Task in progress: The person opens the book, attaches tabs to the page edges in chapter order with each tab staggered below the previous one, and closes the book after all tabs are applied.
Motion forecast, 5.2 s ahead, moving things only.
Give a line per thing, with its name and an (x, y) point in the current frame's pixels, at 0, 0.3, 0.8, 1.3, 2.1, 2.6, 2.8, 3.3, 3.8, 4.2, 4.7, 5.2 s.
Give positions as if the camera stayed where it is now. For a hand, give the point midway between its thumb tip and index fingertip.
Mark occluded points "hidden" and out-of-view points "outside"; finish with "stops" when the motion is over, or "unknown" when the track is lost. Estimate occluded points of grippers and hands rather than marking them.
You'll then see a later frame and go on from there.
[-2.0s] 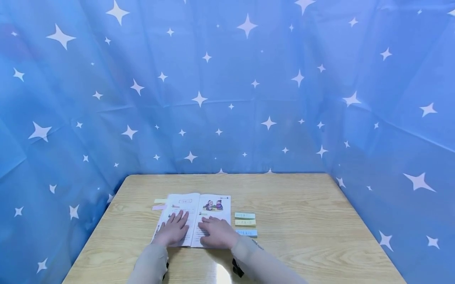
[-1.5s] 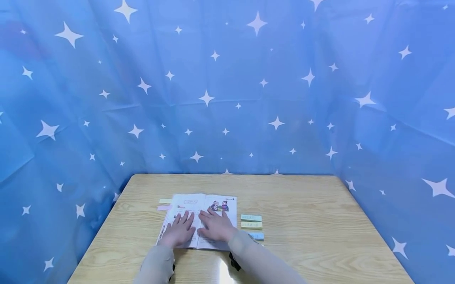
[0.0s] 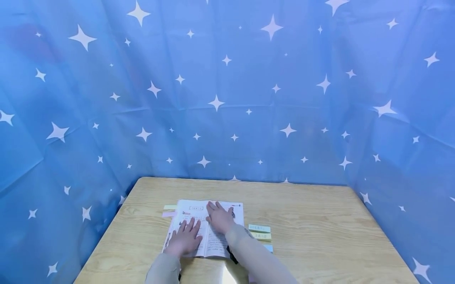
green sticky note pad: (259, 229) (259, 229) (259, 229) (259, 229) (259, 229) (262, 227) (263, 225) (263, 225) (265, 221) (262, 222) stops
left hand: (205, 230) (204, 230) (205, 230) (205, 231) (205, 232) (205, 233) (205, 233) (205, 232) (223, 224) (253, 223) (261, 227) (258, 226)
right hand: (212, 212) (210, 223) (206, 249) (207, 265) (265, 220) (270, 229) stops

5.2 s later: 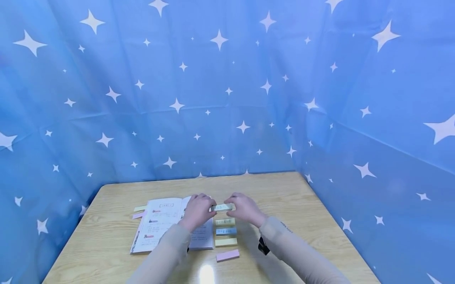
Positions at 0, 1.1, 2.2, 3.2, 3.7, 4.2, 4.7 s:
green sticky note pad: (222, 207) (219, 209) (218, 210) (215, 211) (230, 233) (230, 264) (230, 263)
green tab with handwriting: hidden (221, 208) (216, 207) (226, 204) (231, 196) (235, 197) (234, 199)
left hand: (221, 211) (219, 211) (218, 211) (215, 214) (227, 237) (231, 268) (230, 264)
right hand: (231, 209) (232, 205) (224, 207) (239, 203) (244, 195) stops

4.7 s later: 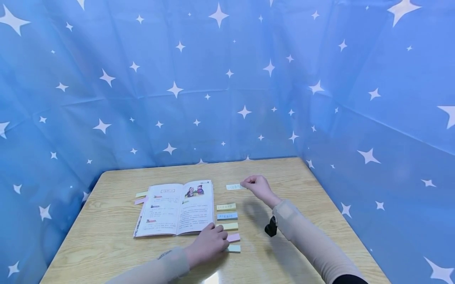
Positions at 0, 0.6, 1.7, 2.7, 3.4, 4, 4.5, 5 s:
green sticky note pad: (232, 248) (233, 236) (230, 237) (230, 237) (230, 237) (230, 237) hidden hidden
green tab with handwriting: (235, 187) (230, 190) (218, 201) stops
left hand: (231, 249) (232, 237) (215, 206) (216, 212) (216, 214) (217, 213) (212, 210) (213, 209)
right hand: (247, 186) (243, 188) (229, 199) (227, 204) (227, 204) (235, 201) (220, 227) (215, 241)

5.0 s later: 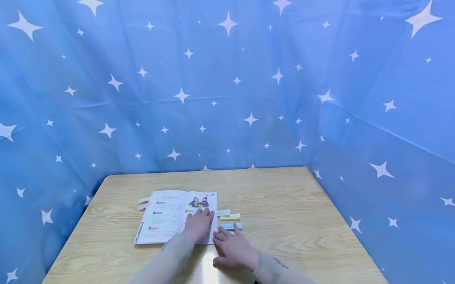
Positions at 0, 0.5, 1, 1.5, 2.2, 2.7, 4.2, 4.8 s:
left hand: (217, 217) (219, 220) (219, 221) (222, 219) (219, 222) (218, 218) (208, 233) (206, 228)
right hand: (218, 252) (218, 252) (218, 252) (218, 252) (217, 252) (218, 252) (233, 236) (225, 241)

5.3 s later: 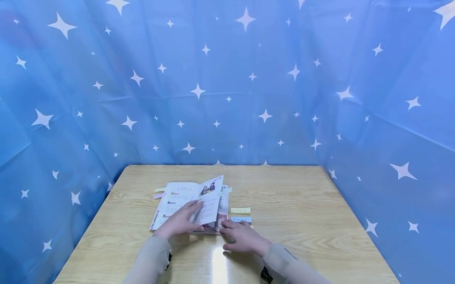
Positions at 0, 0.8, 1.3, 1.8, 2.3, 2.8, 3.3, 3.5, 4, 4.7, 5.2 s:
green tab with handwriting: (227, 190) (195, 181) (188, 179) (163, 189) (156, 204) stops
left hand: (209, 215) (205, 205) (194, 204) (194, 216) (196, 212) stops
right hand: (227, 240) (226, 240) (227, 244) (228, 242) (227, 240) (217, 236) (200, 217) (198, 218) (199, 217) (197, 203) (198, 193)

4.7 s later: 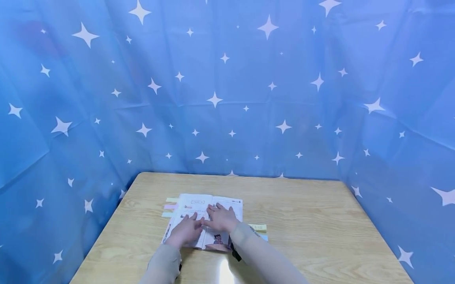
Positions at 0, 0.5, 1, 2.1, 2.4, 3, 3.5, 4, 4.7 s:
left hand: (208, 225) (209, 224) (205, 224) (205, 225) (205, 225) (207, 225) (227, 221) (247, 226) (225, 222)
right hand: (210, 216) (211, 205) (213, 207) (210, 237) (207, 250) (215, 265) (233, 266) (242, 267) (261, 225)

